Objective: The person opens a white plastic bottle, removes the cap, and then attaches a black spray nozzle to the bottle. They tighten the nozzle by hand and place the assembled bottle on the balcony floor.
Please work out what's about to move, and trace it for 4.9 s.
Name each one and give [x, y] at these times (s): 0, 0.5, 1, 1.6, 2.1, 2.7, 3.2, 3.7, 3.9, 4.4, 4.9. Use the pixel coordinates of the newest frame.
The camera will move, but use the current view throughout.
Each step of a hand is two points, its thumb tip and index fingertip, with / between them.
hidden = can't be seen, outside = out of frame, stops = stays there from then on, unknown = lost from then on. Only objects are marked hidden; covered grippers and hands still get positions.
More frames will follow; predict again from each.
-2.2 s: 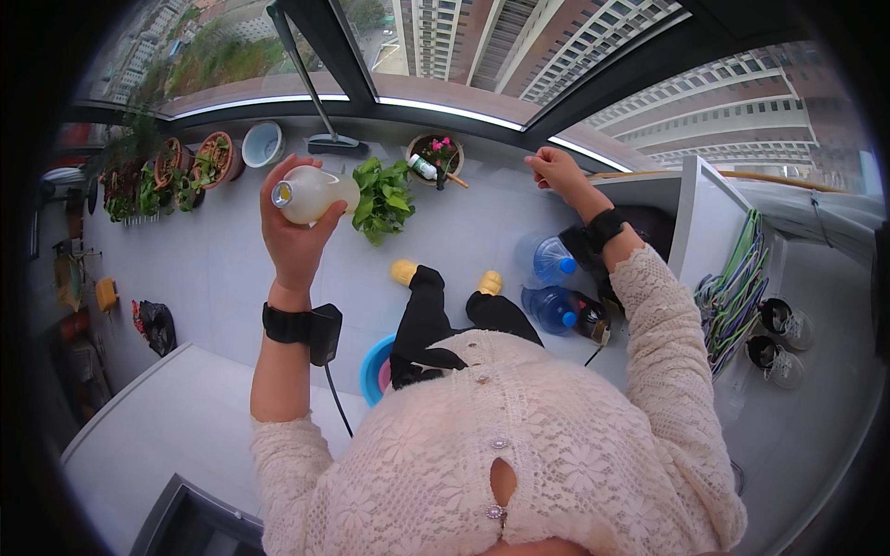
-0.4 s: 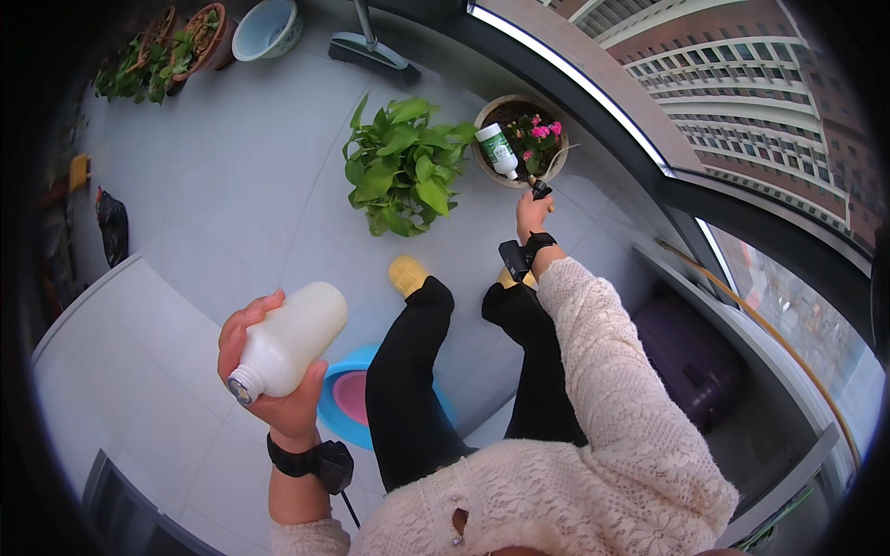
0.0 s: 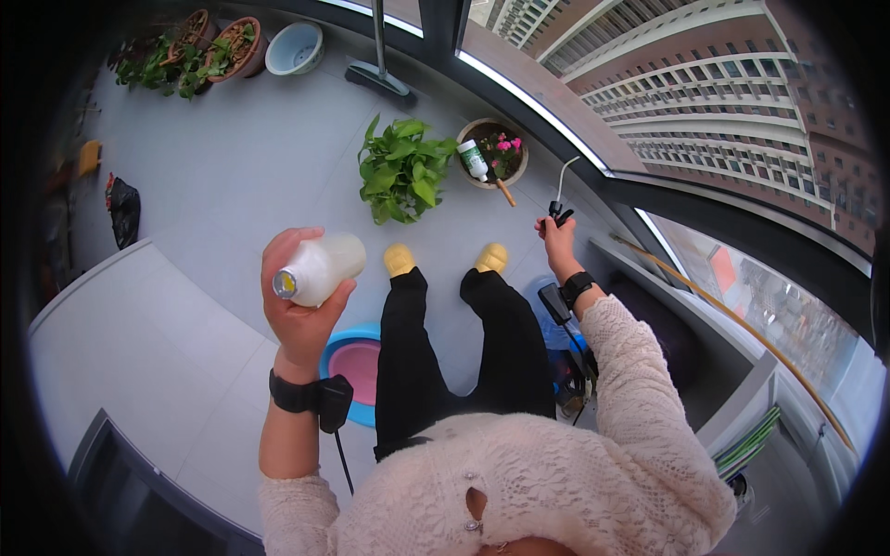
white plastic bottle with green label: [321, 267] [280, 348] [249, 338] [182, 379] [199, 409] [235, 462] [258, 543] outside outside outside outside
black spray nozzle with tube: [559, 213] [738, 527] hidden hidden hidden hidden hidden hidden hidden hidden hidden
left hand: [353, 281]/[300, 236] [330, 364]/[270, 307] [300, 358]/[238, 303] [232, 389]/[139, 358] [251, 421]/[156, 406] [308, 486]/[184, 459] [325, 546]/outside unknown
right hand: [548, 215]/[555, 217] [678, 292]/[672, 284] unknown

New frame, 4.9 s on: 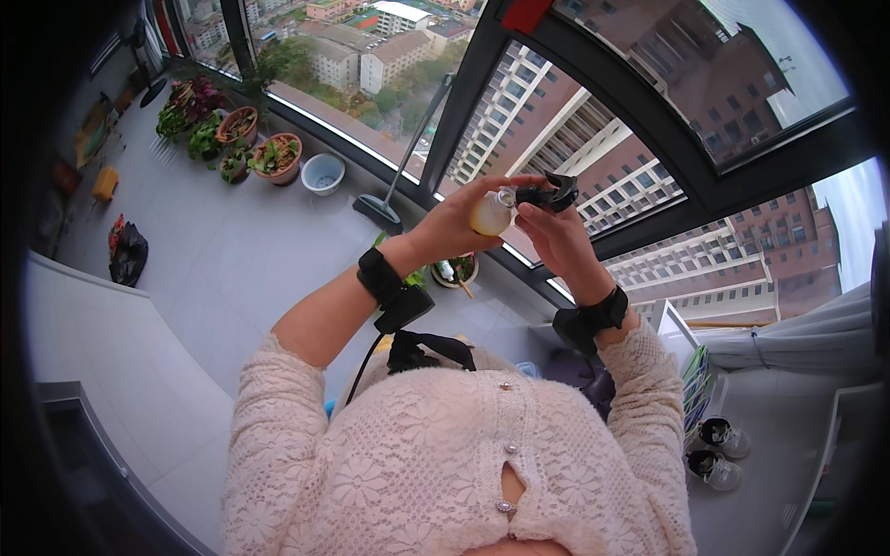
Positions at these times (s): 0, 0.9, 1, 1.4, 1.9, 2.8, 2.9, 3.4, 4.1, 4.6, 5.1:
white plastic bottle with green label: [492, 213] [488, 214] [488, 215] [489, 211] [497, 202] [491, 195] [491, 196] [492, 209] [487, 185] [483, 183] [476, 183]
black spray nozzle with tube: [551, 195] [524, 174] [523, 174] [520, 174] [537, 158] [570, 145] [572, 148] [570, 166] [561, 152] [560, 147] [551, 152]
left hand: [499, 240]/[513, 185] [494, 248]/[506, 177] [494, 248]/[507, 175] [495, 242]/[507, 174] [504, 237]/[511, 160] [470, 188]/[489, 186] [469, 189]/[490, 187] [472, 200]/[496, 202] [474, 192]/[477, 166] [436, 156]/[477, 168] [441, 167]/[459, 156]
right hand: [523, 207]/[518, 181] [512, 194]/[506, 176] [509, 196]/[502, 179] [501, 208]/[499, 184] [510, 195]/[513, 168] [554, 169]/[543, 138] [552, 173]/[542, 140] [548, 195]/[540, 161] [536, 171]/[533, 158] [535, 167]/[529, 144] [525, 171]/[521, 149]

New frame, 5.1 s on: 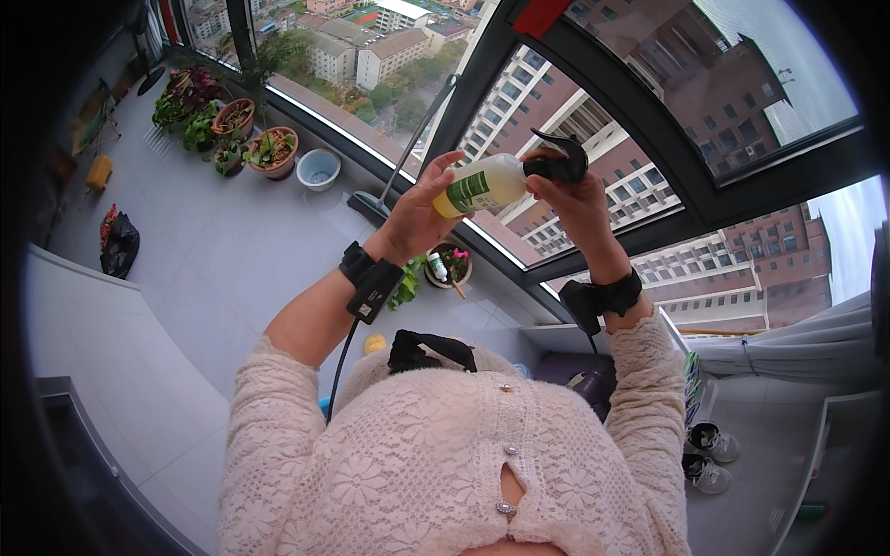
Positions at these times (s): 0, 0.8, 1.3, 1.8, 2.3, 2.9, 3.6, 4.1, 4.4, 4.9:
white plastic bottle with green label: [481, 186] [489, 200] [480, 177] [481, 191] [481, 189] [481, 187] [464, 200] [465, 178] stops
black spray nozzle with tube: [560, 160] [557, 159] [560, 151] [554, 153] [555, 158] [561, 158] [538, 156] [544, 142] [537, 151] [531, 151]
left hand: [447, 168]/[465, 158] [454, 180]/[489, 197] [457, 179]/[468, 161] [443, 174]/[478, 196] [461, 199]/[471, 177] [462, 192]/[462, 172] [437, 174]/[477, 203] [414, 168]/[460, 181] [426, 170]/[469, 209] [436, 192]/[450, 174]
right hand: [534, 177]/[530, 155] [531, 180]/[528, 163] [530, 166]/[530, 151] [525, 172]/[524, 157] [527, 175]/[525, 158] [531, 173]/[531, 157] [508, 180]/[504, 162] [513, 155]/[507, 153] [507, 164]/[504, 163] [507, 161]/[503, 158]

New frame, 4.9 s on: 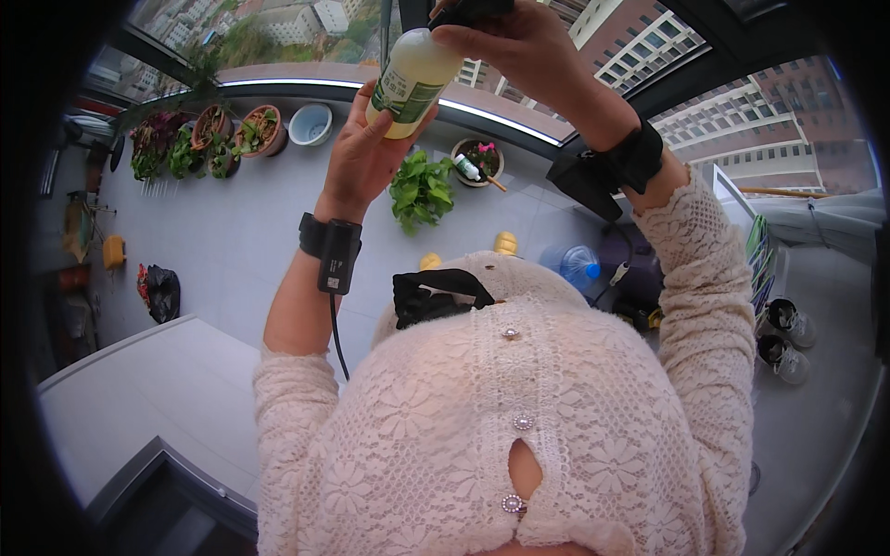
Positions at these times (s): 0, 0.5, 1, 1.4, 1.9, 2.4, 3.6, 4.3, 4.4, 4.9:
white plastic bottle with green label: [412, 82] [402, 110] [390, 88] [395, 109] [392, 88] [388, 87] [411, 89] [417, 85] [420, 87] [411, 74]
black spray nozzle with tube: [470, 10] [446, 20] [449, 6] [435, 17] [437, 7] [414, 2] outside [457, 5] outside outside
left hand: [382, 104]/[398, 76] [360, 124]/[408, 103] [355, 114]/[369, 78] [339, 114]/[404, 105] [373, 110]/[372, 86] [361, 109]/[383, 82] [337, 97]/[412, 76] [365, 91]/[412, 71] [360, 88]/[430, 82] [355, 92]/[392, 69]
right hand: [443, 33]/[440, 32] [422, 63]/[421, 58] [417, 36]/[413, 39] [408, 59]/[402, 55] [412, 31]/[419, 42] [404, 31]/[397, 30] [420, 39]/[412, 28] [436, 42]/[425, 26] [436, 42]/[422, 25] [443, 29]/[432, 12]

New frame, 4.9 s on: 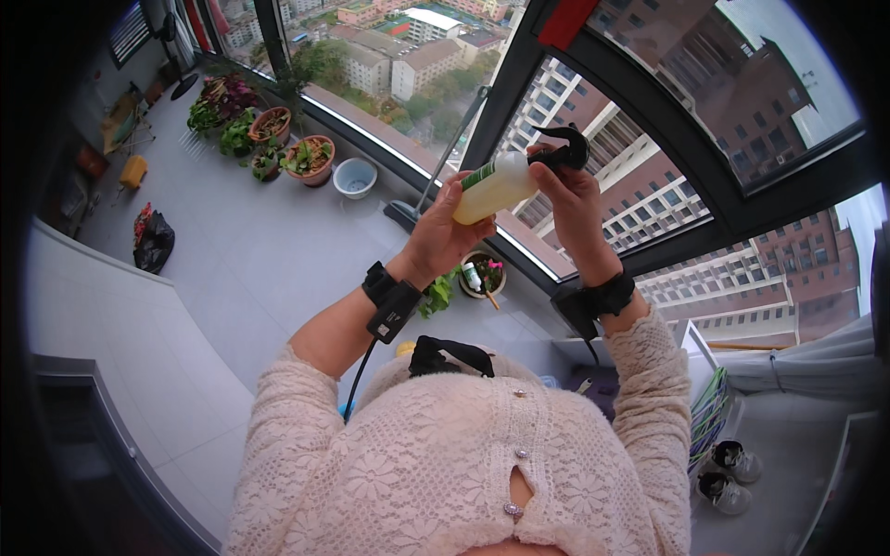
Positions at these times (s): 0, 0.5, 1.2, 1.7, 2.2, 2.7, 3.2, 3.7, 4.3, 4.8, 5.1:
white plastic bottle with green label: [494, 188] [500, 198] [501, 201] [497, 195] [485, 187] [485, 194] [481, 192] [437, 202] [369, 276] [228, 414] [204, 467]
black spray nozzle with tube: [563, 149] [569, 150] [566, 148] [550, 141] [536, 126] [534, 135] [525, 138] [465, 122] [371, 198] [169, 389] [144, 457]
left hand: [451, 181]/[481, 177] [481, 216]/[494, 191] [477, 217]/[499, 204] [495, 229]/[496, 204] [486, 221]/[487, 198] [487, 227]/[491, 204] [478, 227]/[480, 199] [429, 232]/[439, 202] [389, 300]/[369, 257] [255, 423]/[241, 371] [211, 487]/[211, 429]
right hand: [535, 168]/[531, 151] [550, 169]/[538, 154] [550, 167]/[541, 151] [540, 164]/[529, 150] [531, 147]/[518, 134] [526, 154]/[513, 149] [546, 153]/[514, 149] [508, 182]/[486, 175] [384, 220]/[361, 214] [251, 408]/[208, 379] [223, 462]/[195, 454]

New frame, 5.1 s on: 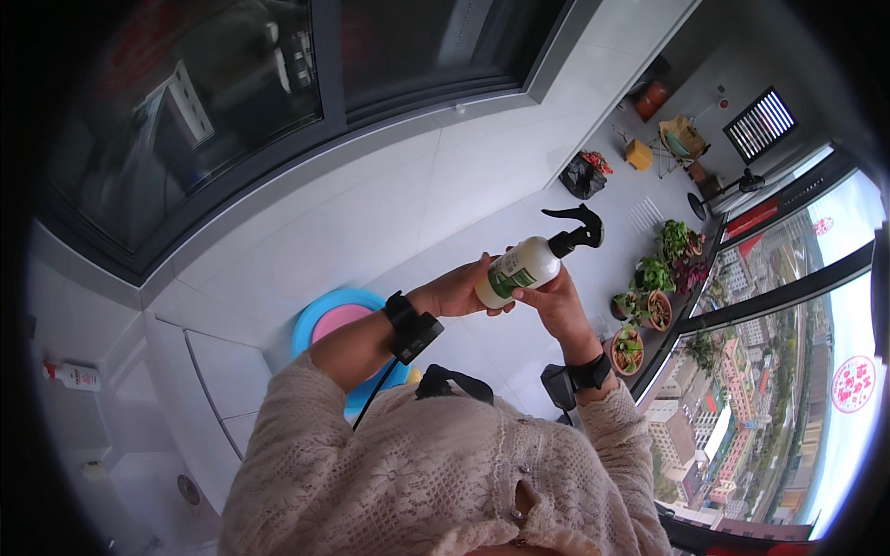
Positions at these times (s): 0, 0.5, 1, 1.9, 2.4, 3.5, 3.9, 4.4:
white plastic bottle with green label: [519, 271] [453, 216] [357, 186] [300, 164] [294, 164] [283, 158] stops
black spray nozzle with tube: [580, 229] [480, 161] [362, 142] [301, 140] [292, 142] [284, 133] stops
left hand: [479, 248]/[523, 276] [378, 248]/[393, 257] [283, 338]/[290, 334] [267, 309]/[270, 305] [272, 311]/[274, 307] [287, 347]/[289, 343] [307, 402]/[310, 397] [299, 389]/[301, 385]
right hand: [512, 293]/[517, 253] [447, 239]/[440, 200] [357, 205]/[353, 174] [300, 184]/[299, 159] [295, 182]/[294, 157] [263, 206]/[242, 200] [215, 219]/[197, 210] [230, 232]/[224, 229]

